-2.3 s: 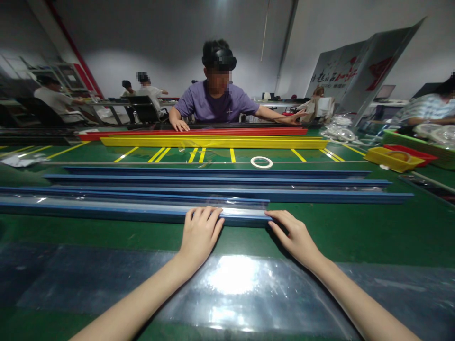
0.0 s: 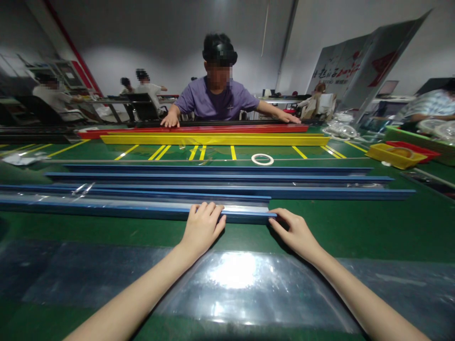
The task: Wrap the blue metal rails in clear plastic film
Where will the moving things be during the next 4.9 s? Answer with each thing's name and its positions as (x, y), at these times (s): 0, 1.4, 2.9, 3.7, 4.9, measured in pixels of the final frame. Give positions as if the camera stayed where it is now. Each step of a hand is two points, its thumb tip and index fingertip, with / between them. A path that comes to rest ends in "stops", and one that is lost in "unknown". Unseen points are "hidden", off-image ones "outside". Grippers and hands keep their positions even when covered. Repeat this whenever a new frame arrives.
blue metal rail: (132, 205) (134, 204) (135, 204) (133, 204) (119, 207)
clear plastic film sleeve: (107, 200) (109, 199) (111, 199) (109, 199) (92, 203)
right hand: (271, 219)/(266, 217) (271, 220)/(267, 217) (272, 220)/(268, 218) (272, 220)/(270, 219) (249, 202)/(255, 210)

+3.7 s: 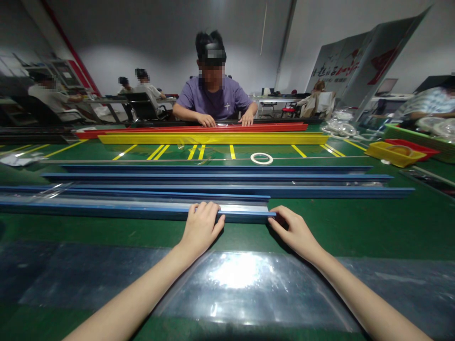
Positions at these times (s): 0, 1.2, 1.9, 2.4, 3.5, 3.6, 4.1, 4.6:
blue metal rail: (132, 205) (117, 208) (124, 207) (125, 206) (135, 208) stops
clear plastic film sleeve: (107, 200) (89, 203) (95, 203) (102, 203) (112, 204) stops
right hand: (271, 219)/(269, 218) (248, 202)/(254, 210) (241, 199)/(247, 207) (274, 200)/(280, 211) (284, 202)/(288, 214) stops

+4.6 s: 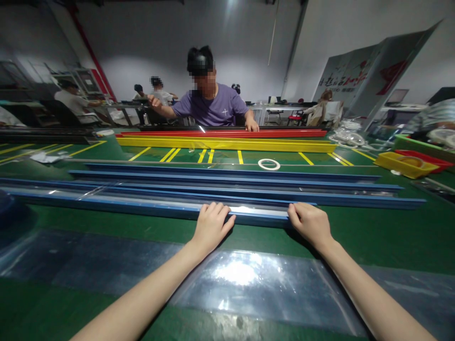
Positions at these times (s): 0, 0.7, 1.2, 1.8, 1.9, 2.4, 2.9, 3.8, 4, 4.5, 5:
left hand: (234, 216)/(229, 216) (233, 216)/(230, 215) (233, 216)/(230, 215) (233, 216)/(230, 215) (233, 216)/(230, 215) (233, 216)/(230, 216) (233, 216)/(229, 216) (229, 213)/(228, 212) (220, 207)/(221, 208) (217, 209)/(222, 214) (216, 210)/(225, 211)

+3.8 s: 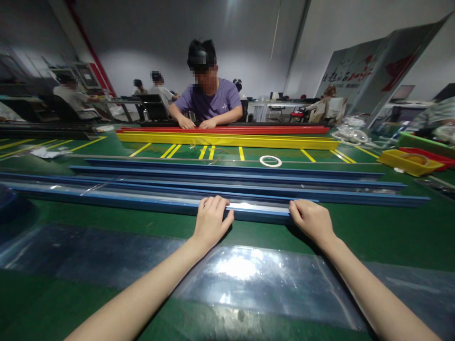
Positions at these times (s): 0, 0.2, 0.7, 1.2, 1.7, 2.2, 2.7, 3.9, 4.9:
blue metal rail: (155, 199) (156, 199) (156, 199) (156, 200) (155, 199) (156, 200) (157, 201) (153, 199) (184, 202)
clear plastic film sleeve: (135, 194) (135, 194) (136, 194) (136, 194) (136, 194) (138, 192) (143, 193) (135, 193) (171, 196)
left hand: (231, 209)/(229, 208) (221, 203)/(223, 204) (218, 205)/(223, 210) (217, 207)/(226, 207) (218, 205)/(223, 210) (217, 205)/(224, 208) (225, 208)/(232, 204) (235, 218)/(242, 208) (280, 219)/(279, 207)
right hand: (291, 204)/(295, 215) (290, 204)/(296, 215) (290, 204)/(296, 215) (290, 204)/(295, 215) (290, 204)/(294, 215) (290, 203)/(294, 215) (290, 203)/(295, 215) (290, 216)/(283, 210) (317, 222)/(314, 208)

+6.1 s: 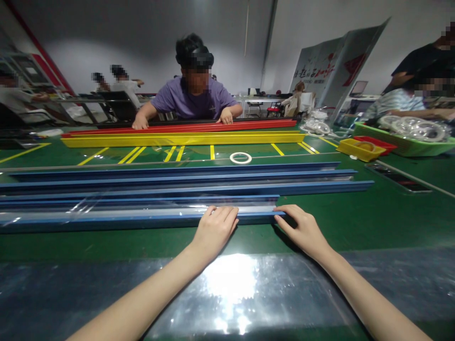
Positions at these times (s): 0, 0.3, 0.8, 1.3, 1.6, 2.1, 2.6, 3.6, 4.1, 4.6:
clear plastic film sleeve: (121, 210) (122, 211) (120, 210) (120, 211) (120, 212) (120, 211) (120, 211) (118, 210) (117, 210) (110, 211)
left hand: (236, 219)/(238, 212) (236, 219)/(232, 212) (236, 218)/(225, 217) stops
right hand: (277, 217)/(275, 213) (277, 217)/(275, 214) (277, 217)/(275, 215) (276, 217)/(277, 216) (276, 217)/(278, 217) (276, 217)/(278, 218) (276, 217)/(277, 216) (277, 217)/(281, 217) (277, 217)/(281, 217) (286, 212)/(281, 214)

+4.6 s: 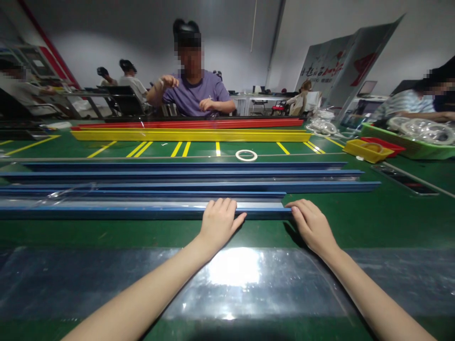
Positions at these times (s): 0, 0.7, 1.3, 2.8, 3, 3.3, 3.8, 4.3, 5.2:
blue metal rail: (146, 206) (124, 206) (129, 205) (163, 209) (164, 209) (163, 209) (163, 209) (158, 208) (159, 208)
clear plastic film sleeve: (125, 201) (100, 202) (103, 202) (141, 205) (141, 205) (141, 206) (140, 205) (134, 203) (135, 203)
right hand: (293, 209)/(288, 211) (280, 201)/(281, 204) (244, 199)/(251, 208) (293, 201)/(297, 213) (293, 201)/(297, 213) (292, 201)/(297, 213) (291, 201)/(296, 213) (282, 197)/(290, 209) (253, 199)/(260, 209)

